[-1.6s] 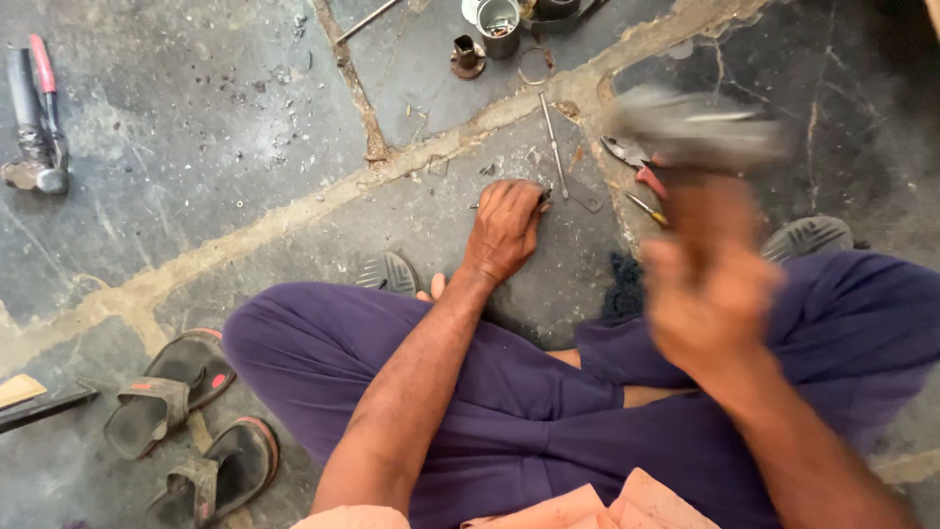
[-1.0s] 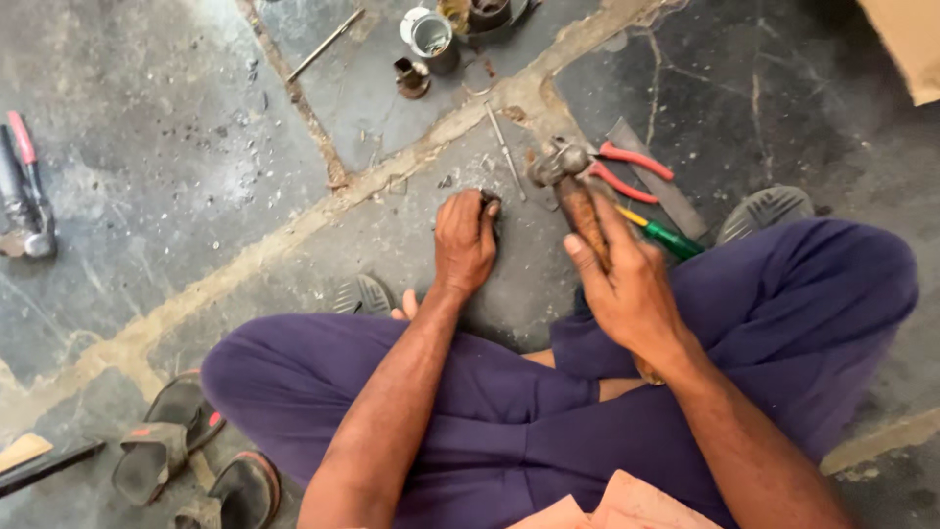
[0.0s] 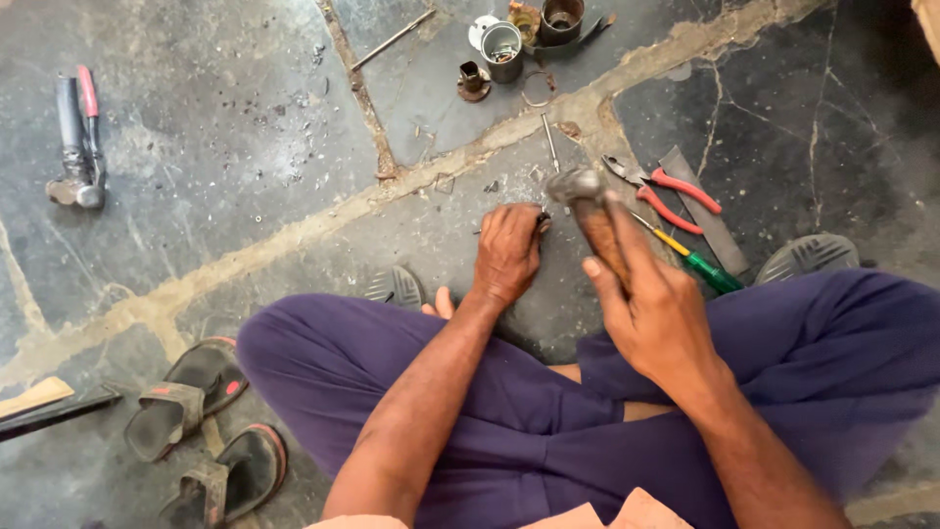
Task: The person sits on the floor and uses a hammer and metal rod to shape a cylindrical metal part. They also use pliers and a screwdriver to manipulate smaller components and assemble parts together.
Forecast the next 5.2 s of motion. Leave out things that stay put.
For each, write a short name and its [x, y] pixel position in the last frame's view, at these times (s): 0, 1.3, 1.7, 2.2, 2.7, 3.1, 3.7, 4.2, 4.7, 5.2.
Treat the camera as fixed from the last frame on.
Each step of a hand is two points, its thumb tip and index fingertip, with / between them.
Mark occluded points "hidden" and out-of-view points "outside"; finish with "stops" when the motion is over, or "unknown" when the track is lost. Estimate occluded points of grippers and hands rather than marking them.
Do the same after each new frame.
ball-peen hammer with wooden handle: [596, 231] [655, 224] [653, 222] [620, 238] [643, 243] [619, 239] [634, 231] [687, 266] [647, 246] [649, 242]
small dark cylindrical metal part: [542, 220] [531, 221] [533, 224] [536, 227] [540, 225] [541, 229] [539, 222] [542, 225] [540, 237] [554, 241]
right hand: [592, 270]/[617, 203] [644, 250]/[670, 194] [644, 248]/[668, 193] [616, 267]/[640, 213] [624, 279]/[662, 211] [608, 273]/[641, 201] [627, 262]/[650, 208] [661, 301]/[700, 233] [637, 277]/[666, 218] [644, 271]/[667, 218]

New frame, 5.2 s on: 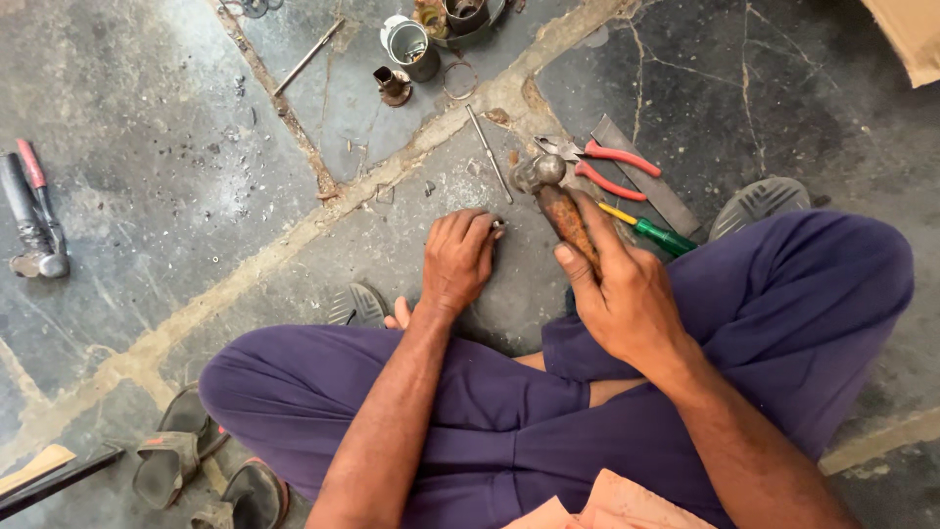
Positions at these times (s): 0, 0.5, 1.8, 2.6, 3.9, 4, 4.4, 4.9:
ball-peen hammer with wooden handle: [564, 217] [560, 221] [581, 249] [563, 245] [576, 249] [614, 260] [564, 227] [565, 230]
small dark cylindrical metal part: [496, 228] [489, 225] [494, 225] [487, 227] [492, 237] [494, 234] [491, 241] [493, 252]
left hand: [494, 229]/[486, 220] [493, 228]/[487, 217] [490, 232]/[488, 222] [491, 233]/[484, 225] [495, 243]/[490, 231] [497, 243]/[492, 232] [492, 243]/[487, 233] [495, 256]/[492, 243]
right hand: [563, 247]/[579, 190] [559, 250]/[576, 193] [556, 277]/[582, 209] [556, 273]/[581, 199] [564, 282]/[590, 195] [567, 281]/[602, 195] [564, 259]/[580, 197] [564, 262]/[580, 197]

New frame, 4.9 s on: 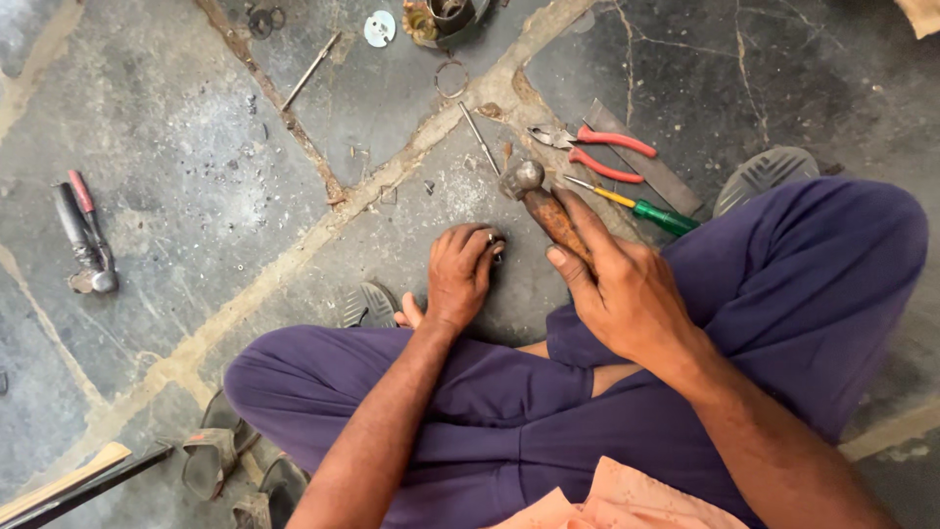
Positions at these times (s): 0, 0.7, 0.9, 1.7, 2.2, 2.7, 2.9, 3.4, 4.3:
ball-peen hammer with wooden handle: [554, 220] [549, 222] [547, 223] [524, 258] [557, 253] [568, 224] [562, 219] [560, 265] [562, 218]
small dark cylindrical metal part: [495, 244] [498, 245] [496, 243] [500, 245] [504, 242] [488, 240] [487, 240] [490, 239] [478, 234]
left hand: [497, 248]/[494, 235] [501, 246]/[495, 234] [500, 247]/[494, 234] [501, 252]/[499, 236] [500, 253]/[498, 237] [489, 240]/[488, 230] [489, 242]/[485, 230] [493, 247]/[489, 235] [477, 232]/[477, 225]
right hand: [554, 253]/[567, 186] [550, 254]/[562, 188] [549, 255]/[561, 189] [536, 296]/[536, 220] [548, 289]/[555, 214] [564, 253]/[577, 198] [564, 252]/[578, 198] [547, 296]/[564, 214] [560, 252]/[574, 191]

